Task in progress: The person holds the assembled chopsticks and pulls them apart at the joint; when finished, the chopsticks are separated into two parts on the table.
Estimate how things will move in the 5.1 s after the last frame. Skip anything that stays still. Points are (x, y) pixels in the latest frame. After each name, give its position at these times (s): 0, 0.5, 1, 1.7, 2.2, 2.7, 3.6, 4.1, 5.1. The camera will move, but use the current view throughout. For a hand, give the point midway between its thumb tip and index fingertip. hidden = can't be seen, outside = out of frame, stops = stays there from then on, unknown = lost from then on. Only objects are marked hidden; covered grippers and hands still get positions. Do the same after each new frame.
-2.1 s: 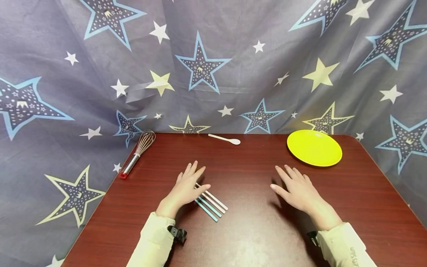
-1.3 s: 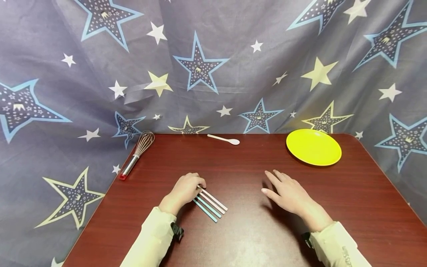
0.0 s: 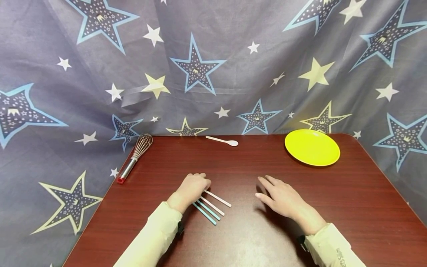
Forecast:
pink chopstick handle half: (222, 200) (225, 196) (240, 193) (251, 195) (255, 196) (258, 195) stops
pink chopstick tip half: (207, 191) (210, 189) (222, 189) (233, 192) (240, 195) stops
left hand: (200, 189) (202, 185) (209, 187) (222, 191) (236, 194) (242, 195) stops
right hand: (253, 186) (253, 186) (249, 188) (240, 194) (244, 197) stops

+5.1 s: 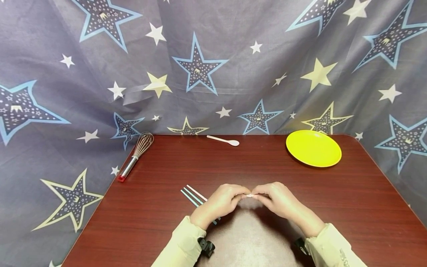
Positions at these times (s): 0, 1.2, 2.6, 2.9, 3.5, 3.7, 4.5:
pink chopstick handle half: (260, 196) (260, 196) (266, 195) (264, 201) (259, 208) stops
pink chopstick tip half: (244, 196) (244, 196) (237, 180) (235, 180) (241, 180) (242, 180) (243, 183)
left hand: (245, 195) (246, 196) (235, 180) (231, 180) (233, 180) stops
right hand: (247, 196) (247, 197) (256, 192) (259, 201) (257, 207) stops

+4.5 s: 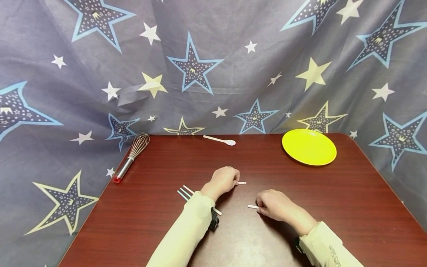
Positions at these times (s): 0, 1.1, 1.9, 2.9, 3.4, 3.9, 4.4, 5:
pink chopstick handle half: (217, 211) (217, 211) (217, 211) (217, 211) (215, 203) (217, 201) (231, 200) (244, 197)
pink chopstick tip half: (189, 191) (189, 191) (189, 191) (189, 191) (201, 197) (203, 194) (215, 193) (229, 196)
left hand: (232, 182) (220, 184) (204, 188) (192, 194) (193, 194) (192, 191) (203, 190) (219, 192)
right hand: (255, 208) (254, 208) (246, 204) (241, 205) (242, 204) (242, 203) (236, 196) (237, 200)

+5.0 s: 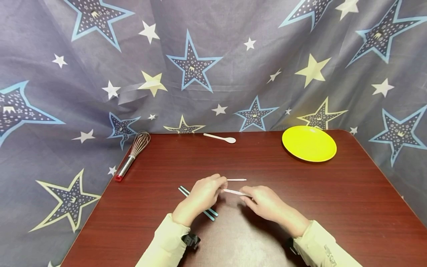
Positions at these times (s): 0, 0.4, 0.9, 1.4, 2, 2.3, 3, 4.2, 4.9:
pink chopstick handle half: (243, 194) (245, 193) (253, 191) (255, 193) (257, 192) stops
pink chopstick tip half: (226, 191) (235, 191) (240, 190) (241, 191) (242, 191) (242, 191) (241, 192) (229, 183) (233, 182)
left hand: (219, 189) (230, 190) (239, 191) (242, 192) (241, 193) (240, 194) (240, 193) (224, 183) (226, 183)
right hand: (237, 197) (240, 195) (242, 192) (243, 192) (244, 193) (244, 194) (244, 193) (254, 192) (255, 193)

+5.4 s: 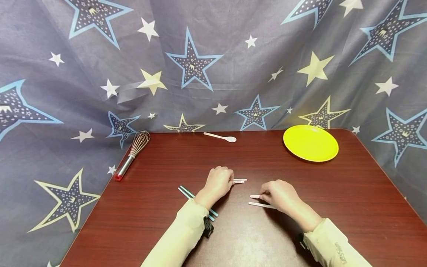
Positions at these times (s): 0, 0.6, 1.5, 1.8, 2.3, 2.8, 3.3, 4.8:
pink chopstick handle half: (260, 197) (259, 198) (260, 202) (261, 202) (262, 203) (256, 206) stops
left hand: (228, 182) (229, 181) (229, 180) (230, 180) (230, 180) (222, 181) (207, 188) (188, 195)
right hand: (257, 197) (257, 199) (257, 201) (257, 200) (259, 200) (257, 199) (253, 200) (249, 202)

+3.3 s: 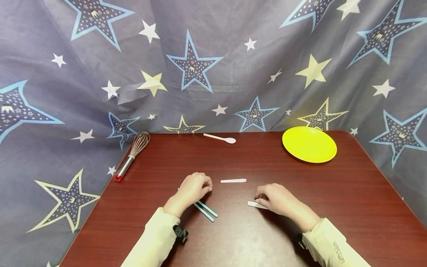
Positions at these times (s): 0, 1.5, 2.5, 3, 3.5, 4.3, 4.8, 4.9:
light blue chopstick: (201, 202) (201, 202) (204, 198) (206, 197) (206, 192) (224, 195) (236, 199) (238, 200)
left hand: (207, 189) (188, 195) (190, 195) (192, 194) (190, 190) (208, 191) (220, 195) (222, 196)
right hand: (252, 200) (249, 202) (250, 203) (250, 203) (251, 202) (247, 193) (244, 195) (243, 196)

